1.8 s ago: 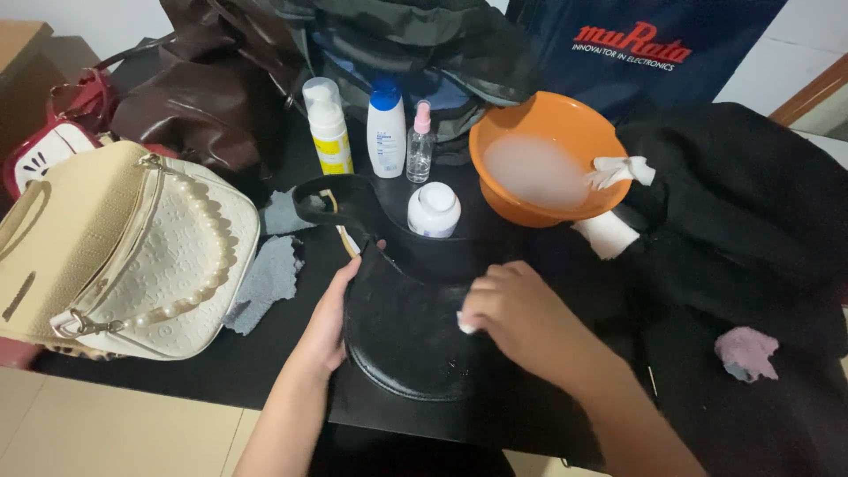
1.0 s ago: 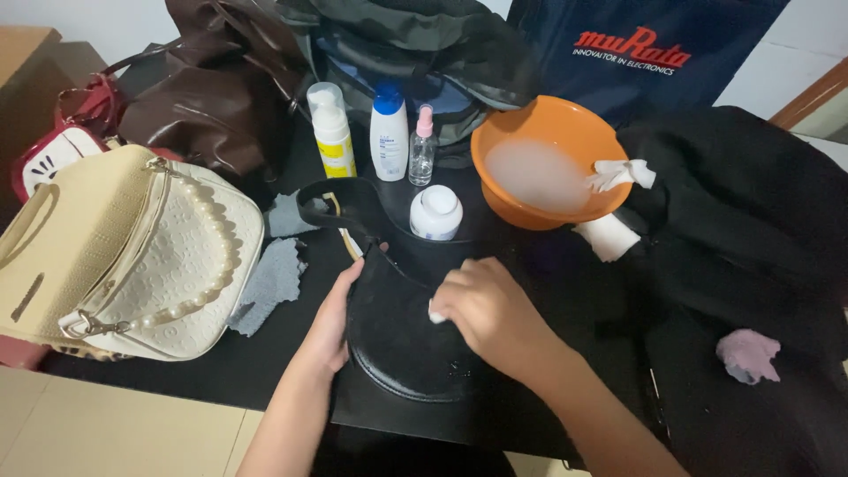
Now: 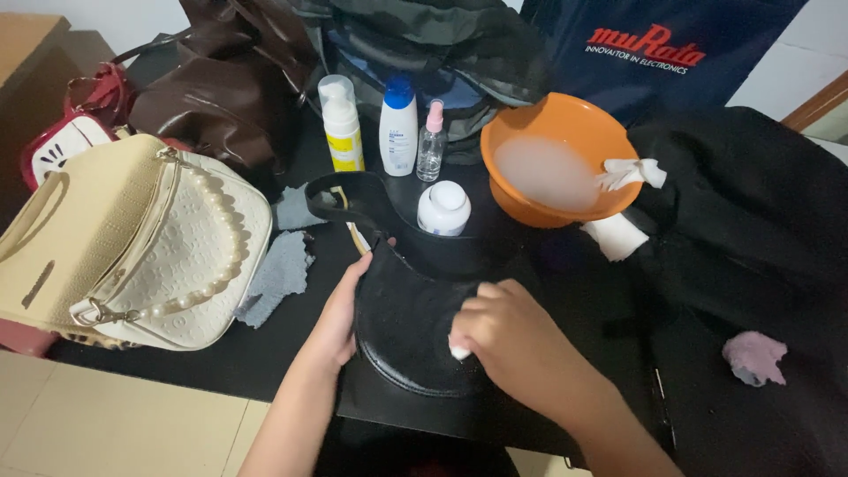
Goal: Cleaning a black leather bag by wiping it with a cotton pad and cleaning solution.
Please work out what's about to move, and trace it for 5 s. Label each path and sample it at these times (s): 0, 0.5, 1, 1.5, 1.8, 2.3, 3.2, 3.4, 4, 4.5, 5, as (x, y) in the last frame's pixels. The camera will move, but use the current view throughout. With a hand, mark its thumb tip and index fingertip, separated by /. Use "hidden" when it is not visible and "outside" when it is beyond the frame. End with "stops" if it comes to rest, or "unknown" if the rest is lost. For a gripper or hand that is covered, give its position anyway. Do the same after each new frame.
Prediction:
black leather shoulder bag: (432, 323) (419, 319) (403, 282) (403, 367) (411, 345) (418, 342) (416, 330) (422, 330) (428, 326) (437, 324) (439, 328)
small white cotton pad: (458, 348) (429, 348) (380, 340) (367, 335) (374, 288) (365, 278) (422, 305) (412, 296) (459, 312) (547, 261) (485, 296)
right hand: (472, 331)/(465, 358) (439, 330)/(432, 351) (398, 328)/(387, 349) (372, 330)/(380, 342) (377, 282)/(377, 290) (370, 269)/(373, 280) (418, 298)/(427, 306) (413, 293)/(420, 302) (459, 297)/(466, 314) (558, 255)/(552, 263) (494, 298)/(489, 302)

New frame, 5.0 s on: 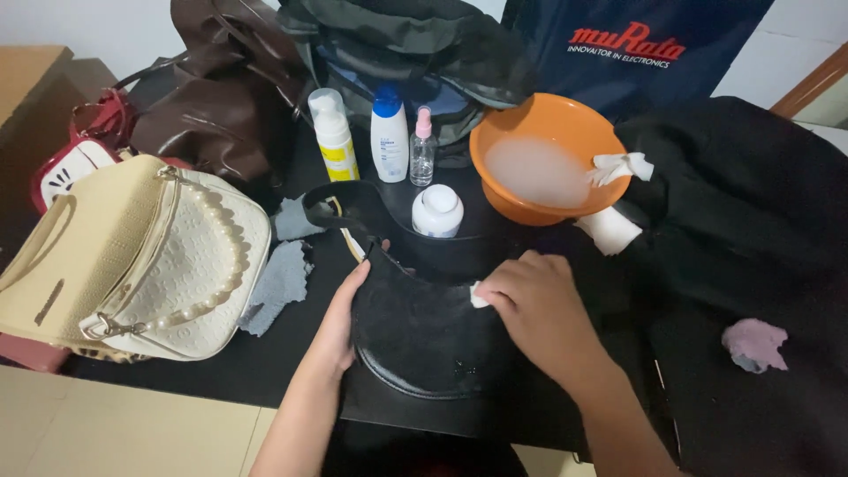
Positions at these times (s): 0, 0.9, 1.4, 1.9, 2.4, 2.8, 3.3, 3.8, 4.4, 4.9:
black leather shoulder bag: (435, 327) (434, 325) (452, 328) (478, 312) (442, 303) (439, 308) (438, 313) (447, 321) (446, 318) (443, 314)
small white cotton pad: (478, 294) (535, 251) (627, 301) (641, 308) (622, 315) (541, 298) (509, 285) (512, 286) (500, 297) (462, 390)
left hand: (372, 249)/(380, 253) (354, 255)/(380, 260) (359, 246)/(401, 239) (397, 222)/(412, 224) (301, 253)/(329, 298) (298, 279)/(325, 331) (309, 295)/(352, 354) (319, 307)/(358, 364) (317, 308)/(359, 363) (307, 304)/(352, 356)
right hand: (486, 295)/(482, 300) (547, 251)/(542, 236) (640, 312)/(629, 296) (651, 313)/(639, 305) (633, 326)/(636, 306) (553, 310)/(547, 299) (510, 296)/(510, 282) (517, 299)/(515, 288) (505, 309)/(503, 304) (469, 396)/(458, 407)

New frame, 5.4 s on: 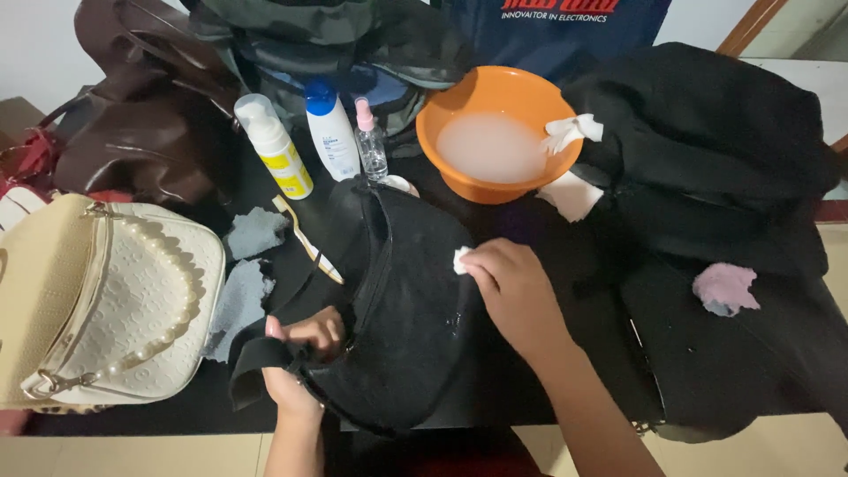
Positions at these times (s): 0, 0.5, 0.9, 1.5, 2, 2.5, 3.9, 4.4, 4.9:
small white cotton pad: (462, 260) (464, 254) (429, 220) (432, 229) (414, 248) (404, 285) (461, 280) (456, 241) (429, 215)
left hand: (267, 318)/(319, 368) (273, 320)/(329, 369) (275, 320)/(326, 370) (280, 316)/(326, 370) (282, 319)/(330, 368) (279, 318)/(328, 370) (278, 319)/(330, 371) (273, 317)/(325, 367) (286, 320)/(333, 373)
right hand: (473, 267)/(466, 267) (469, 268)/(465, 262) (439, 232)/(436, 222) (448, 231)/(439, 238) (425, 254)/(419, 262) (417, 291)/(409, 303) (476, 285)/(463, 290) (472, 244)/(458, 250) (443, 216)/(436, 221)

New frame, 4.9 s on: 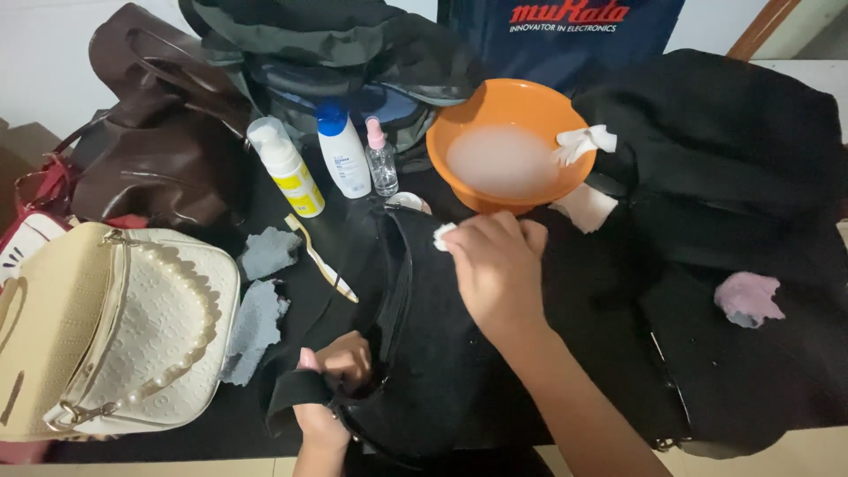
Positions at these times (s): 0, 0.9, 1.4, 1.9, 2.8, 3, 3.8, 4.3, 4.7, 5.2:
black leather shoulder bag: (432, 338) (425, 341) (423, 341) (424, 332) (427, 336) (427, 331) (421, 315) (418, 322) (422, 327) (419, 338)
small white cotton pad: (444, 237) (433, 288) (440, 309) (450, 360) (460, 397) (430, 376) (412, 340) (380, 404) (369, 406) (388, 435)
left hand: (304, 351)/(352, 402) (308, 348)/(358, 392) (303, 359)/(346, 364) (296, 357)/(349, 356) (295, 353)/(350, 396) (295, 359)/(337, 391) (298, 359)/(351, 356) (281, 364)/(336, 403) stops
right hand: (459, 238)/(451, 242) (444, 295)/(433, 299) (457, 319)/(440, 330) (472, 360)/(451, 381) (472, 397)/(463, 416) (451, 386)/(432, 389) (417, 347)/(413, 349) (388, 409)/(386, 420) (377, 413)/(370, 422) (405, 441)/(391, 460)

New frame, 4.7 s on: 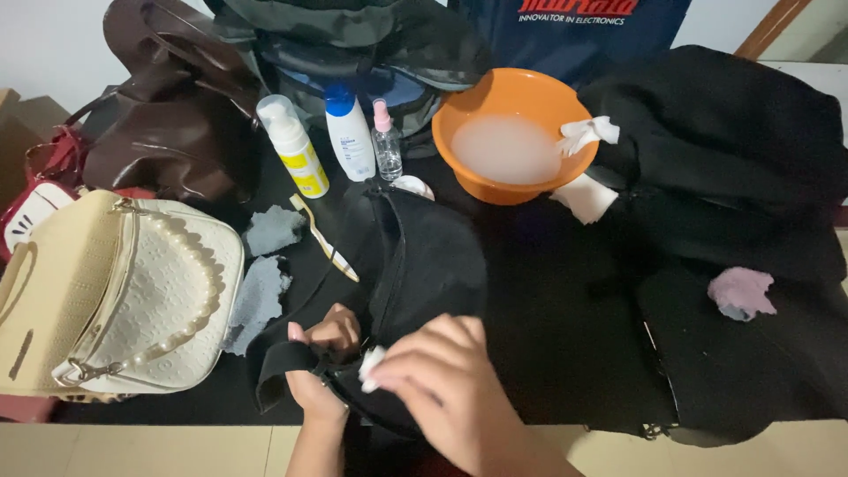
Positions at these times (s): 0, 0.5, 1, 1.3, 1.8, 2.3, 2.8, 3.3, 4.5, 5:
black leather shoulder bag: (424, 299) (421, 311) (419, 309) (422, 310) (417, 308) (430, 312) stops
small white cotton pad: (371, 367) (388, 398) (424, 411) (428, 400) (497, 318) (488, 278) (465, 344) (452, 363) (427, 410) (467, 352)
left hand: (288, 328)/(340, 369) (286, 327)/(335, 370) (281, 323)/(326, 363) (282, 324)/(329, 368) (285, 318)/(323, 364) (302, 320)/(337, 376) (297, 325)/(343, 374) (298, 328)/(343, 379) (310, 323)/(344, 377) (310, 324)/(340, 377)
right hand: (379, 374)/(371, 382) (404, 404)/(389, 421) (447, 416)/(427, 430) (454, 406)/(429, 421) (508, 334)/(498, 326) (496, 292)/(487, 283) (476, 354)/(463, 357) (467, 379)/(447, 374) (426, 416)/(429, 421) (478, 359)/(465, 360)

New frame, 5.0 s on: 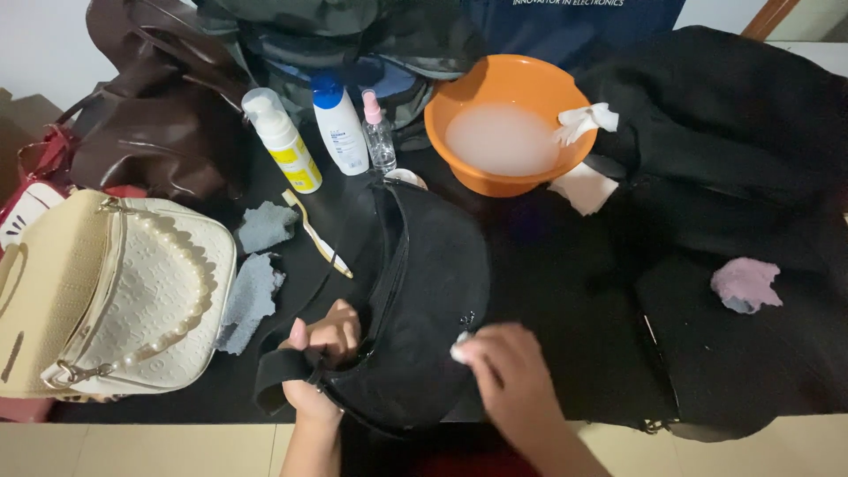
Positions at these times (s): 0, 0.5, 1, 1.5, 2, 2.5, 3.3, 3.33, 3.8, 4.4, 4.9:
small white cotton pad: (461, 348) (484, 299) (406, 425) (461, 295) (469, 224) (465, 211) (419, 400) (415, 405) (429, 342) (454, 214) (407, 389)
right hand: (472, 356)/(459, 356) (489, 302)/(485, 299) (412, 426)/(399, 436) (466, 300)/(458, 291) (468, 234)/(469, 228) (467, 220)/(462, 217) (424, 406)/(412, 398) (417, 412)/(408, 405) (440, 359)/(427, 342) (454, 215)/(455, 217) (411, 389)/(407, 389)

